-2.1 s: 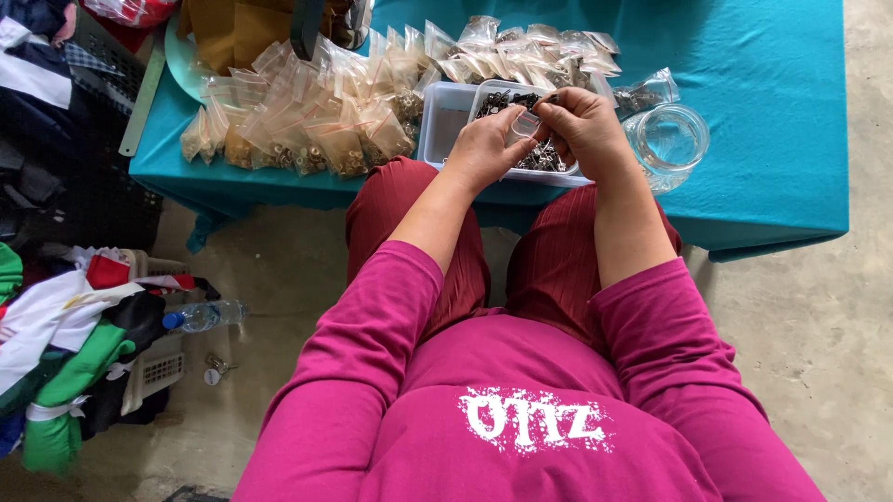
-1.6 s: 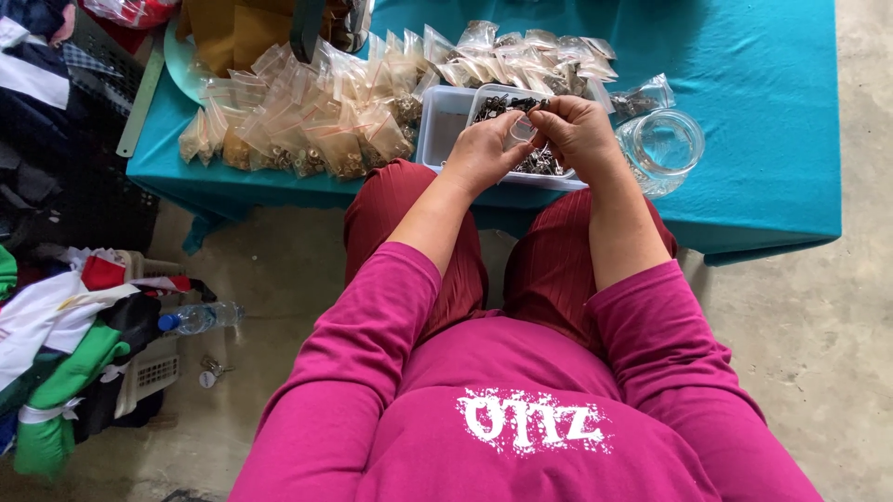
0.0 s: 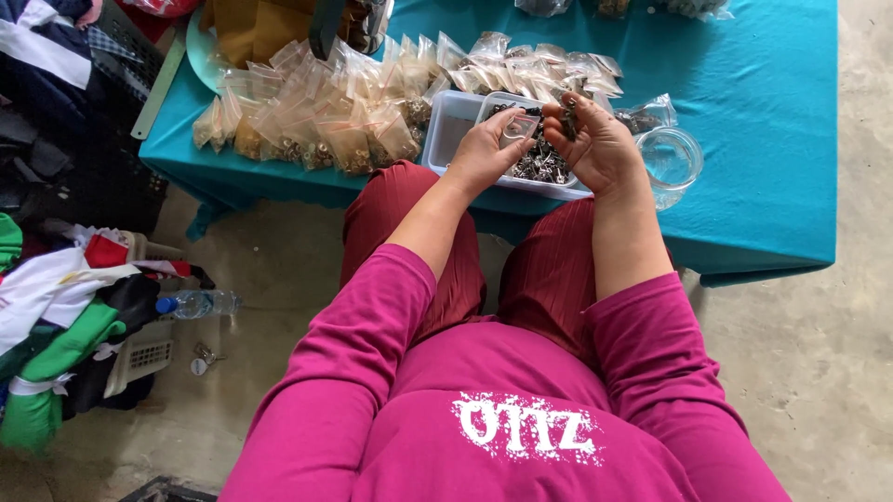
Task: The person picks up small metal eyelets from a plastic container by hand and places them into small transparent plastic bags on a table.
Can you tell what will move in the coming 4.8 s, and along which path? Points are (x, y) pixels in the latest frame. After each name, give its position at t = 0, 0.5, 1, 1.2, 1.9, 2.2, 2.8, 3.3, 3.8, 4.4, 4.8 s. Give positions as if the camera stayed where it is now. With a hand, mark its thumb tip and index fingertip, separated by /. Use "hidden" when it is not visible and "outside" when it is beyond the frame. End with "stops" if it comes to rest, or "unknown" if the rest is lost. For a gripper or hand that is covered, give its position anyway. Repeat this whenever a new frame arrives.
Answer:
handful of dark metal eyelets: (569, 121) (566, 135) (553, 147) (549, 151) (537, 125) (548, 118) (564, 121) (539, 122) (554, 119) (553, 134) (556, 135)
left hand: (534, 141)/(526, 111) (538, 140)/(533, 115) (542, 150)/(532, 120) (547, 157)/(539, 124) (543, 154)/(538, 123) (538, 154)/(535, 124) stops
right hand: (575, 100)/(565, 98) (569, 112)/(558, 104) (549, 114)/(540, 122) (545, 118)/(536, 127) (536, 121)/(532, 118) (549, 120)/(546, 112) (556, 131)/(552, 116) (531, 129)/(529, 116) (556, 135)/(544, 109) (546, 134)/(534, 123) (545, 134)/(532, 125)

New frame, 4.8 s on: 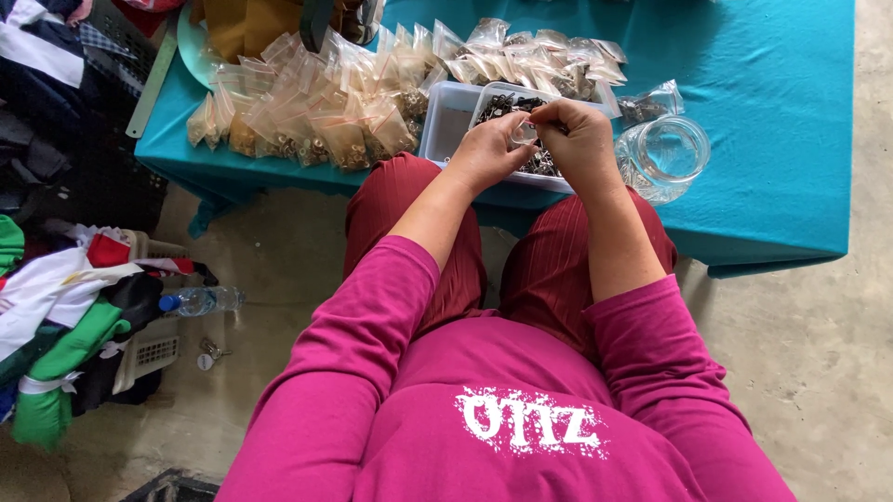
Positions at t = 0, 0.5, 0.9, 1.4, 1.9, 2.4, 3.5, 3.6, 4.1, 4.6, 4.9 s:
small bunch of metal eyelets: hidden hidden hidden hidden hidden hidden hidden hidden (578, 123) (566, 132) (545, 141)
left hand: (535, 147)/(534, 118) (535, 147)/(533, 118) (535, 148)/(535, 118) (531, 146)/(530, 117) (528, 143)/(529, 119) (530, 145)/(522, 112) (531, 143)/(526, 128) (530, 143)/(520, 130) (525, 139)/(517, 139) (521, 128)/(513, 136) (525, 134)/(520, 126)
right hand: (544, 127)/(531, 117) (542, 130)/(527, 116) (540, 125)/(529, 115) (583, 123)/(581, 119) (575, 155)/(573, 147) (576, 109)/(577, 104) (540, 152)/(539, 152) (539, 141)/(537, 138) (580, 107)/(579, 102) (556, 122)/(562, 117) (541, 147)/(535, 138)

